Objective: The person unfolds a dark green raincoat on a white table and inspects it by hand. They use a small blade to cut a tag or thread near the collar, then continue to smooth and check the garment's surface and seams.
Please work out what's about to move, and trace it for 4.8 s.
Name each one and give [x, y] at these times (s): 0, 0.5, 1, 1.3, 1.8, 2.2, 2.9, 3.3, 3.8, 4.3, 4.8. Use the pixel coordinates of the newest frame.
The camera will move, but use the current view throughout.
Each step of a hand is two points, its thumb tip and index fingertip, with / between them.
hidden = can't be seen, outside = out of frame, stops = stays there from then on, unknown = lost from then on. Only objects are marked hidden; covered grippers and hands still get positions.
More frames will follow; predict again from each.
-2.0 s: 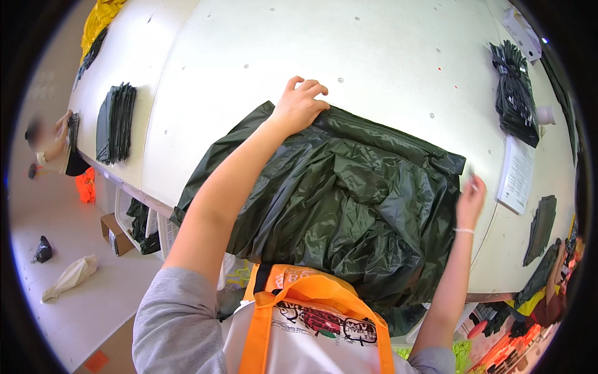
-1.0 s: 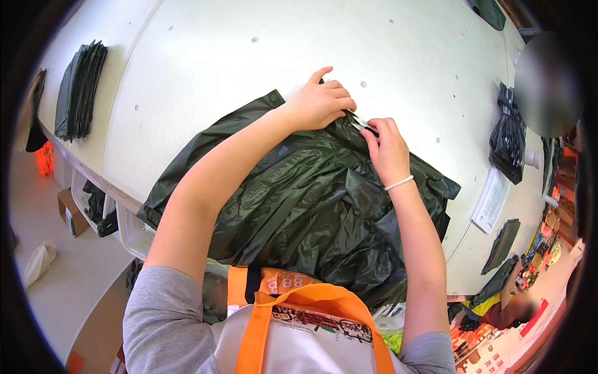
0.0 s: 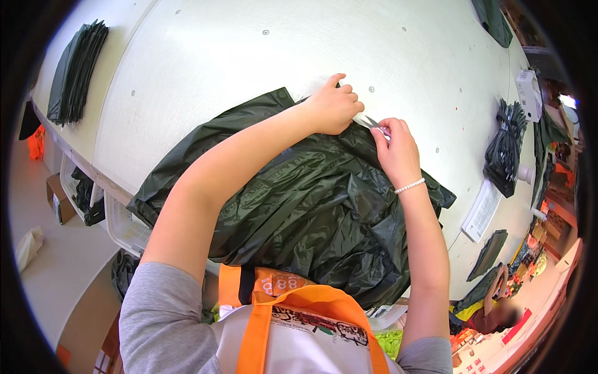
dark green raincoat: [304, 196] [304, 201] [305, 202] [308, 204] [308, 208] [303, 205] [276, 235] [275, 246] [302, 238] [346, 217] [391, 233]
small thread snips: [377, 127] [370, 128] [393, 126] [392, 141] [395, 140] [403, 126] [350, 151] [338, 165] [359, 169] [442, 212] [464, 224]
left hand: [349, 117]/[352, 112] [352, 112]/[357, 110] [355, 108]/[361, 97] [359, 108]/[364, 95] [365, 109]/[371, 97] [325, 62]/[319, 56] [312, 127]/[308, 118] [321, 138]/[316, 138] [318, 132]/[313, 132] [420, 187]/[438, 162] [445, 196]/[443, 196]
right hand: [370, 132]/[381, 129] [359, 129]/[364, 129] [375, 124]/[378, 127] [381, 140]/[389, 134] [378, 135]/[389, 128] [374, 123]/[379, 122] [325, 136]/[349, 113] [340, 149]/[355, 138] [349, 158]/[365, 149] [428, 208]/[435, 205] [445, 213]/[441, 207]

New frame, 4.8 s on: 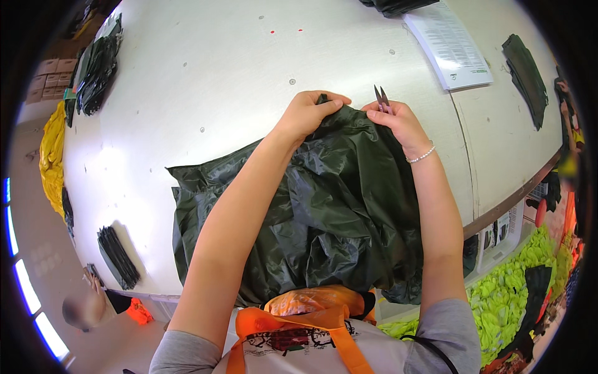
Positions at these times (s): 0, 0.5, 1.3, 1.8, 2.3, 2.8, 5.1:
dark green raincoat: [304, 206] [305, 207] [308, 214] [308, 215] [306, 215] [319, 214] outside
small thread snips: [383, 101] [361, 105] [370, 108] [360, 126] [404, 95] [476, 139] [476, 139]
left hand: [339, 104]/[346, 103] [337, 108]/[340, 98] [328, 131]/[328, 126] [332, 138]/[334, 133] [333, 136]/[318, 111] [329, 208]/[320, 195] unknown
right hand: [368, 114]/[361, 112] [355, 107]/[354, 108] [369, 107]/[367, 117] [364, 123]/[375, 129] [406, 103]/[413, 103] [415, 138]/[417, 129] unknown

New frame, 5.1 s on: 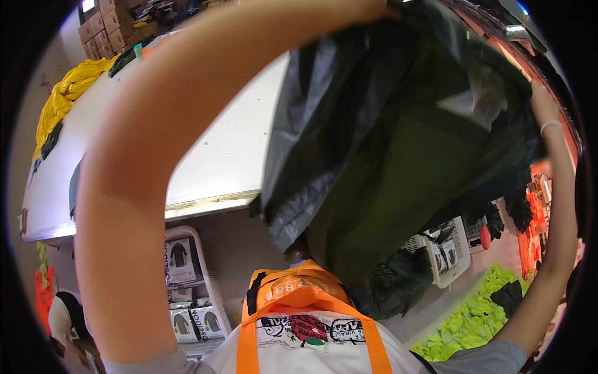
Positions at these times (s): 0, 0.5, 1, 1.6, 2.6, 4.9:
dark green raincoat: [392, 140] [325, 99] [275, 75] [267, 118] [248, 119] [277, 131]

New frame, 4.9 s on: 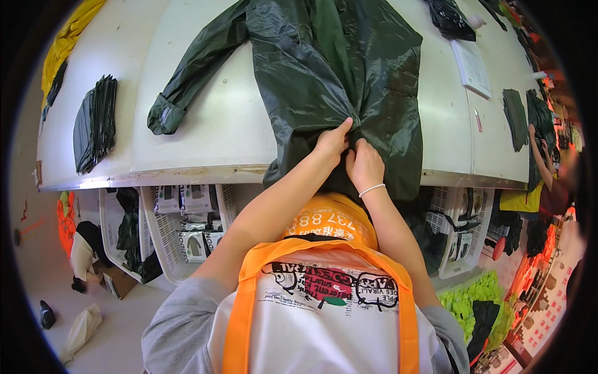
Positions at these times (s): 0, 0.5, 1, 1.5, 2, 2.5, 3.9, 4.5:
dark green raincoat: [336, 84] [348, 87] [349, 92] [349, 91] [347, 90] [346, 90] [342, 85] [327, 96]
left hand: [350, 119]/[352, 125] [354, 113]/[357, 116] [353, 124]/[357, 128] [355, 119]/[359, 122] [353, 120]/[356, 124] [350, 121]/[353, 124] [330, 172]/[317, 173] [322, 221]/[314, 227]
right hand: [353, 153]/[358, 152] [360, 162]/[364, 159] [368, 138]/[372, 141] [362, 172]/[370, 168] [356, 177]/[363, 174] [355, 177]/[357, 181] [340, 172]/[342, 172] [315, 62]/[318, 60]

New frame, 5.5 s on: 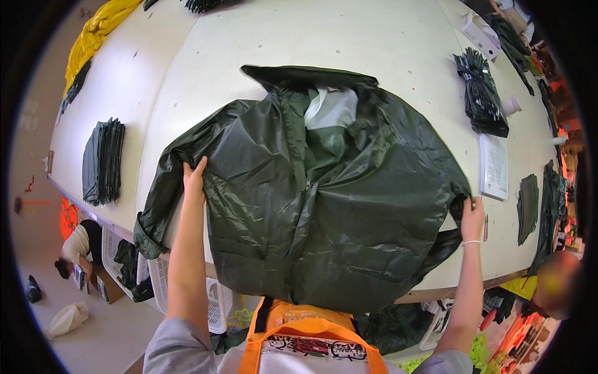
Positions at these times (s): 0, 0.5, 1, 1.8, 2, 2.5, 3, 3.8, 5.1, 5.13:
dark green raincoat: [322, 196] [312, 181] [314, 177] [303, 179] [306, 172] [306, 177] [303, 173] [320, 159] [312, 173] [312, 174]
left hand: [202, 155]/[197, 151] [272, 76]/[258, 58] [312, 57]/[296, 43] [286, 104]/[275, 103] [296, 107]/[287, 95] [305, 113]/[294, 91] [299, 97]/[286, 81] [325, 93]/[304, 95] [320, 85]/[313, 89] [320, 88]/[312, 89]
right hand: [465, 197]/[465, 200] [354, 108]/[373, 111] [393, 72]/[392, 83] [309, 144]/[315, 141] [313, 193]/[315, 185] [317, 183]/[320, 183] [323, 158]/[326, 157] [335, 89]/[345, 89] [317, 104]/[322, 86] [317, 109]/[323, 91]

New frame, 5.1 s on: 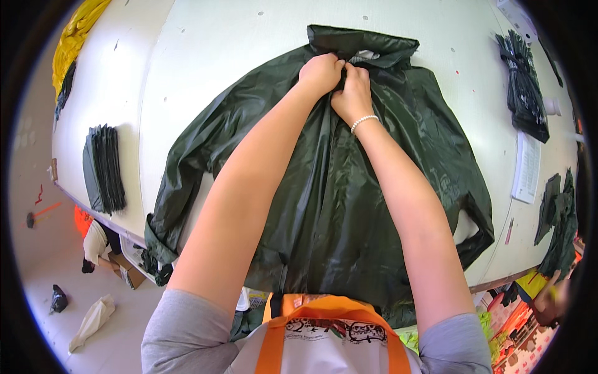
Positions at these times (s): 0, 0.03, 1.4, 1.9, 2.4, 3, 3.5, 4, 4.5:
dark green raincoat: [336, 168] [336, 171] [340, 192] [344, 215] [345, 202] [347, 188] [351, 174] [351, 184] [348, 201]
left hand: [343, 62]/[333, 66] [344, 67]/[333, 67] [227, 198]/[230, 196] [195, 173]/[180, 152] [283, 230]/[267, 206] [345, 174]/[328, 172] [354, 159]/[348, 170] [355, 164]/[346, 173] [339, 239]/[323, 242]
right hand: [341, 87]/[347, 64] [341, 94]/[348, 70] [436, 247]/[433, 242] [488, 234]/[487, 237] [409, 243]/[425, 227] [344, 200]/[362, 178] [359, 170]/[360, 167] [354, 177]/[354, 173] [347, 256]/[351, 252]

